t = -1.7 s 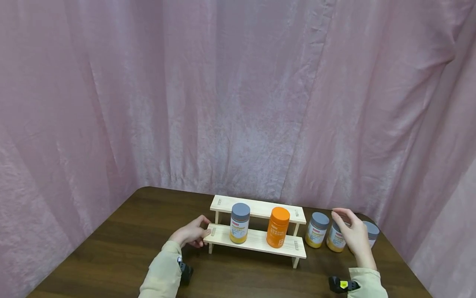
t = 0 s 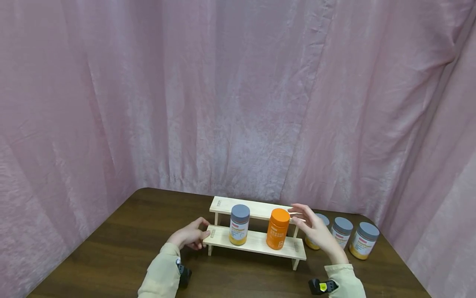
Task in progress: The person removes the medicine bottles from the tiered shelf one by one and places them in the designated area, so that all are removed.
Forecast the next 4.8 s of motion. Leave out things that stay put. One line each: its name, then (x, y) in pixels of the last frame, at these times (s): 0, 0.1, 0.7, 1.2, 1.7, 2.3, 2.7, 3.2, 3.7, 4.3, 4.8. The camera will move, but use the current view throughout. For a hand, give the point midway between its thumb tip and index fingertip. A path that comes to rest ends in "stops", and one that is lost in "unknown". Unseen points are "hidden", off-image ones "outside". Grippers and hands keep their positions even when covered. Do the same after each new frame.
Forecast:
orange medicine bottle: (278, 228) (278, 228) (278, 229) (277, 229) (285, 229) (303, 227) (315, 229) (324, 235) (327, 239) (326, 247) (327, 248)
right hand: (288, 212) (285, 213) (278, 216) (277, 216) (286, 215) (304, 213) (316, 215) (326, 221) (330, 225) (328, 234) (330, 235)

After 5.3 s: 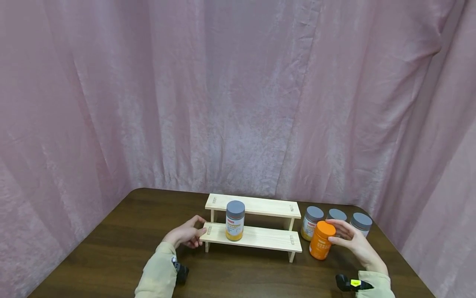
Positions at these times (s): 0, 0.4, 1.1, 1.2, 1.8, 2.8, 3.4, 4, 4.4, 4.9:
right hand: (325, 228) (326, 226) (319, 219) (315, 218) (308, 211) (268, 216) (253, 213) (243, 215) (237, 215) (234, 216)

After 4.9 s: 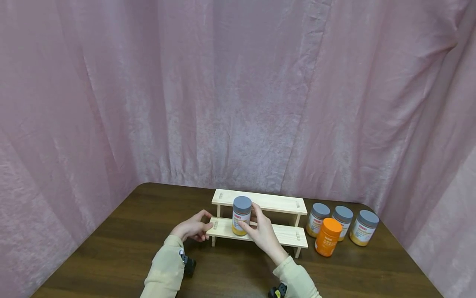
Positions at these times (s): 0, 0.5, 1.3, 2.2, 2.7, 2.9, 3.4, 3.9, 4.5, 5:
grey-capped white and yellow bottle: (242, 216) (243, 218) (253, 216) (283, 205) (306, 202) (316, 201) (334, 201) (345, 204) (363, 208) (371, 217)
right hand: (240, 211) (242, 213) (252, 210) (282, 200) (307, 197) (317, 196) (335, 197) (345, 198) (364, 204) (372, 212)

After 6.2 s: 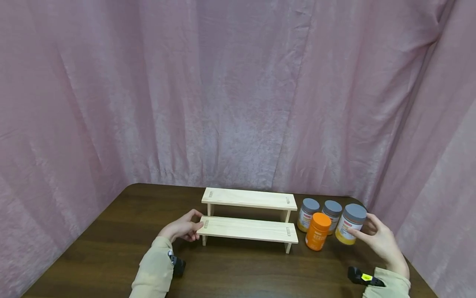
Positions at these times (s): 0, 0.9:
grey-capped white and yellow bottle: (350, 224) (342, 235)
right hand: (350, 221) (341, 230)

